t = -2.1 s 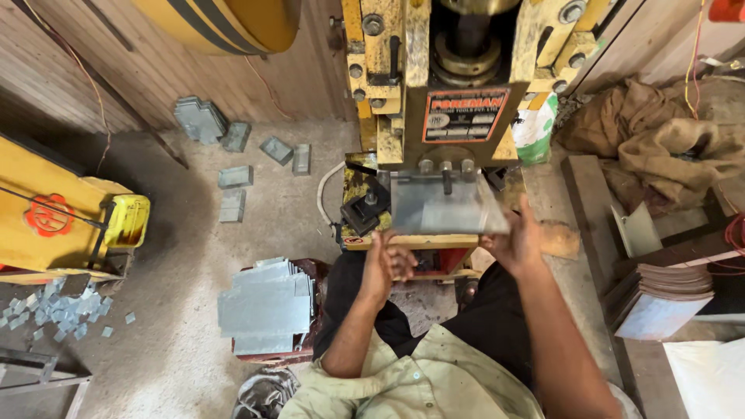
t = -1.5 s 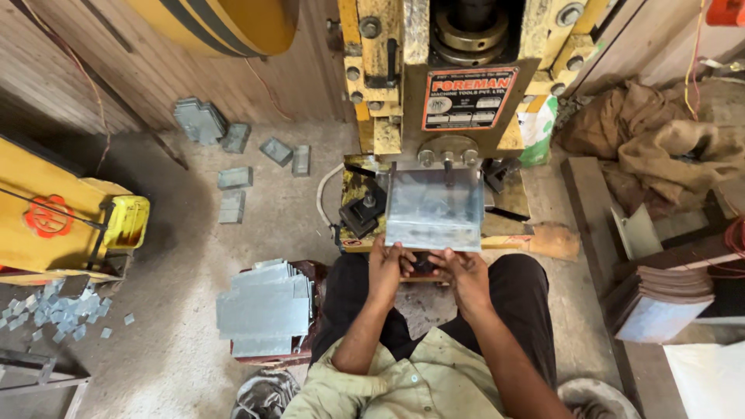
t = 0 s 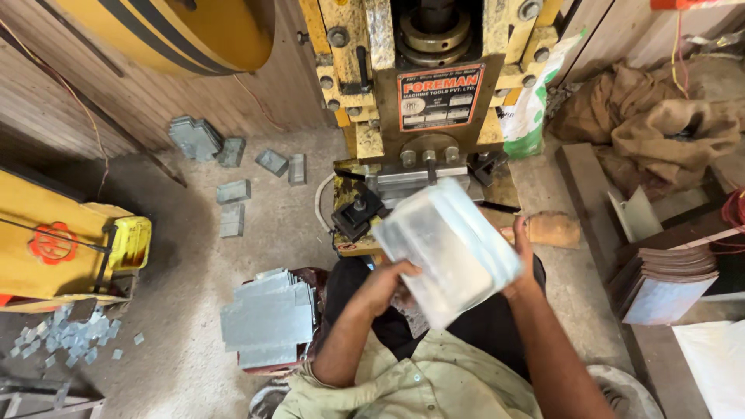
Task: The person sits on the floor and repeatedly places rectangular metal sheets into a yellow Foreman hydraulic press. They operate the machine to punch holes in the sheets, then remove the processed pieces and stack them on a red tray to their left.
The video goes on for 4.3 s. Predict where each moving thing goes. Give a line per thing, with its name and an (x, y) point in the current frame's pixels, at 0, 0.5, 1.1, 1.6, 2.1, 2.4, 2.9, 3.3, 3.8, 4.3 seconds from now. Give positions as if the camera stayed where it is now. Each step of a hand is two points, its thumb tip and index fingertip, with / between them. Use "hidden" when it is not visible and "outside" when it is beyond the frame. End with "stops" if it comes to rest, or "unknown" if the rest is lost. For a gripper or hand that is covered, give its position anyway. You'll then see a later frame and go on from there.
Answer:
notched galvanized metal sheet: (447, 250) (420, 207) (419, 191) (414, 200) (314, 303) (243, 389) outside outside outside hidden
notched galvanized metal sheet: (267, 319) (267, 319) (267, 319) (267, 319) (267, 319) (267, 319) (267, 319) (267, 319) (263, 295) (408, 244)
left hand: (412, 253)/(420, 258) (404, 239)/(381, 212) (399, 220)/(375, 207) (415, 222)/(389, 193) (365, 285)/(363, 292) (300, 377)/(296, 379) outside (284, 358)/(288, 364) (265, 322)/(272, 332) (371, 256)/(379, 257)
right hand: (517, 219)/(486, 220) (451, 230)/(474, 190) (459, 213)/(479, 184) (482, 207)/(486, 188) (438, 266)/(446, 245) (380, 325)/(370, 314) (376, 331)/(369, 329) (408, 313)/(402, 310) (423, 306)/(416, 302) (459, 271)/(451, 255)

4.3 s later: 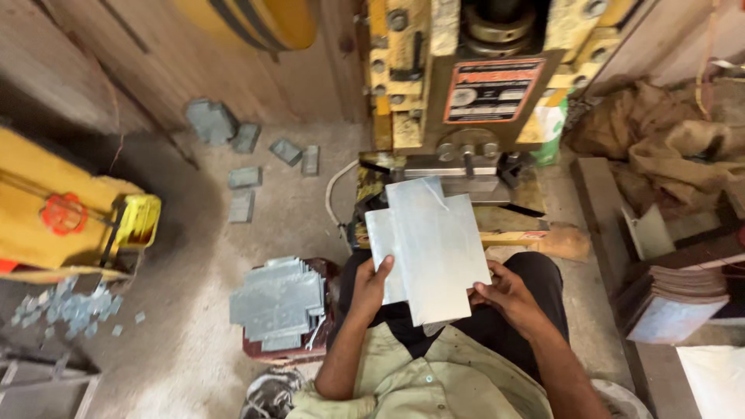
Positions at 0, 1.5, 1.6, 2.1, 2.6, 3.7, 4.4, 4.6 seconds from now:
notched galvanized metal sheet: (427, 250) (452, 211) (452, 211) (462, 218) (491, 224) (446, 220) (454, 208) (450, 208)
left hand: (389, 258)/(396, 260) (391, 226)/(424, 232) (393, 228)/(428, 237) (438, 269)/(465, 256) (445, 281)/(473, 263) (399, 245)/(411, 250) (378, 234)/(412, 235) (392, 234)/(423, 233)
right hand: (479, 282)/(470, 265) (505, 205)/(492, 211) (510, 203)/(492, 208) (510, 240)/(507, 235) (503, 270)/(496, 256) (501, 244)/(496, 230) (534, 211)/(497, 216) (499, 210)/(492, 210)

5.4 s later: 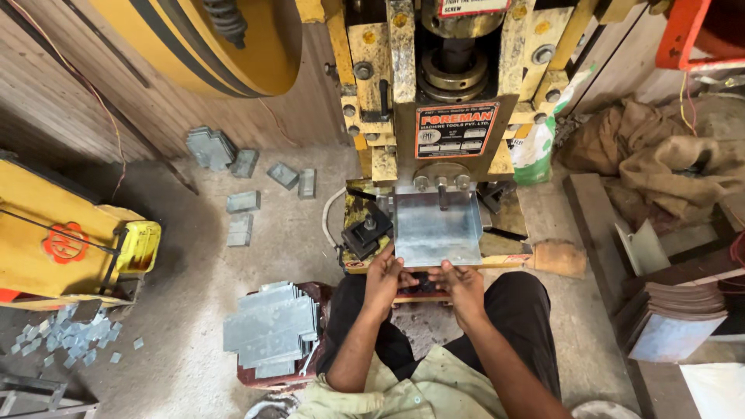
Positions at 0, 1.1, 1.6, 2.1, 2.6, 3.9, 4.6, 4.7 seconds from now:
notched galvanized metal sheet: (436, 229) (472, 262) (441, 221) (440, 214) (445, 244) outside stops
left hand: (401, 261)/(398, 242) (437, 262)/(445, 273) (407, 254)/(397, 226) (409, 240)/(392, 223) (424, 274)/(411, 250) (295, 371)/(279, 368) (335, 336)/(327, 309) (332, 345)/(315, 323)
right hand: (444, 263)/(437, 266) (534, 238)/(494, 229) (460, 248)/(483, 212) (462, 237)/(483, 205) (504, 237)/(483, 238) (383, 344)/(377, 339) (441, 323)/(434, 320) (436, 324)/(430, 321)

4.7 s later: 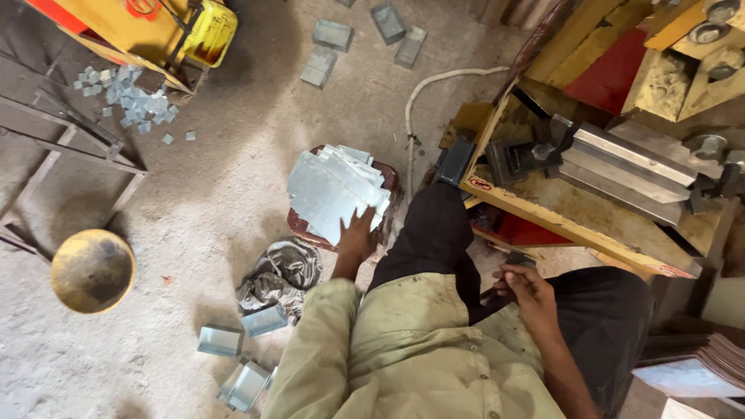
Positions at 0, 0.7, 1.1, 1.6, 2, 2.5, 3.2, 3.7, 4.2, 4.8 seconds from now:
notched galvanized metal sheet: (334, 194) (328, 205) (329, 201) (338, 190) (515, 223) (603, 204) (609, 205) (598, 183) (602, 224) (606, 204)
left hand: (374, 235)/(367, 208) (316, 231)/(311, 239) (316, 230)/(307, 237) (329, 196)/(333, 205) (428, 217)/(427, 219) (512, 209)/(510, 208) (494, 183)/(507, 201) (519, 205)/(536, 188) (531, 232)/(531, 207) (514, 210)/(519, 204)
right hand: (510, 275)/(502, 267) (505, 276)/(497, 268) (504, 275)/(497, 266) (501, 278)/(493, 271) (566, 308)/(546, 273) (603, 243)/(627, 222) (673, 249)/(634, 215) (651, 201)/(628, 205) (591, 319)/(562, 313) (602, 259)/(606, 245)

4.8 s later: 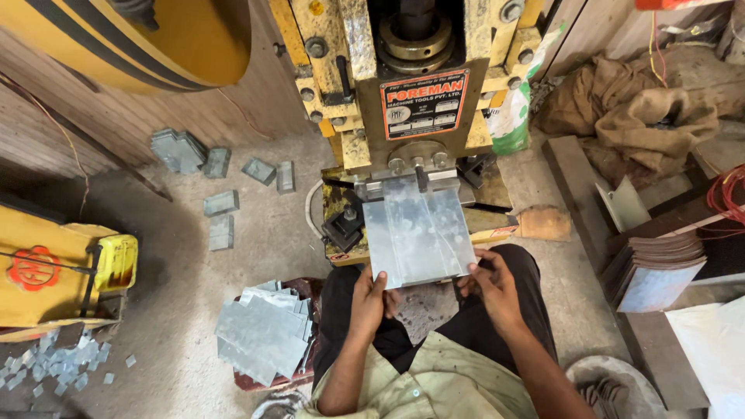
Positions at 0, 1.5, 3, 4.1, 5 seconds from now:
notched galvanized metal sheet: (418, 234) (445, 222) (445, 268) (425, 213) (389, 298)
left hand: (383, 268)/(390, 261) (397, 263)/(408, 254) (404, 268)/(414, 279) (395, 241)/(374, 241) (346, 324)/(354, 326)
right hand: (473, 265)/(473, 253) (463, 250)/(468, 240) (512, 237)/(470, 228) (448, 234)/(471, 207) (419, 296)/(425, 274)

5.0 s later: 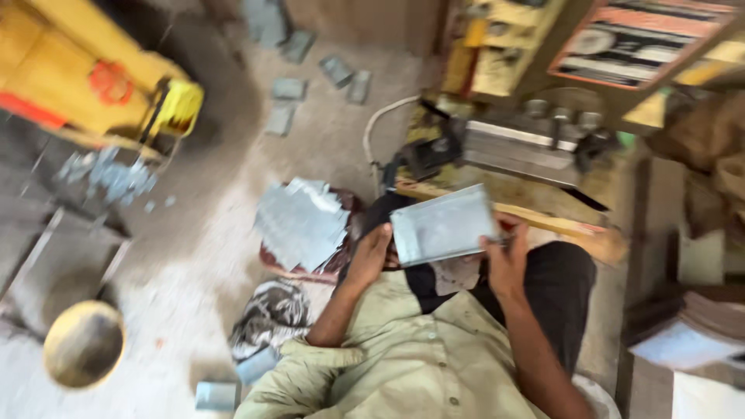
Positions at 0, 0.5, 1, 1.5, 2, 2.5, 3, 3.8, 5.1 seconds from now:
notched galvanized metal sheet: (445, 226) (252, 358) hidden hidden hidden hidden hidden hidden hidden
notched galvanized metal sheet: (300, 225) (300, 225) (300, 225) (306, 215) (414, 172) (515, 213) (513, 187) (526, 161) (506, 172)
left hand: (392, 232)/(396, 237) (245, 378)/(245, 383) (301, 284)/(288, 286) (291, 230)/(288, 233) (389, 212)/(389, 202) (454, 182)/(456, 177) (464, 197)/(468, 193) (437, 171)/(465, 182) (453, 187)/(463, 187)
right hand: (480, 236)/(494, 218) (340, 301)/(335, 290) (415, 265)/(407, 260) (476, 258)/(469, 252) (510, 231)/(479, 236) (551, 251)/(552, 225) (552, 209)/(574, 186) (609, 185)/(568, 183) (555, 204)/(564, 185)

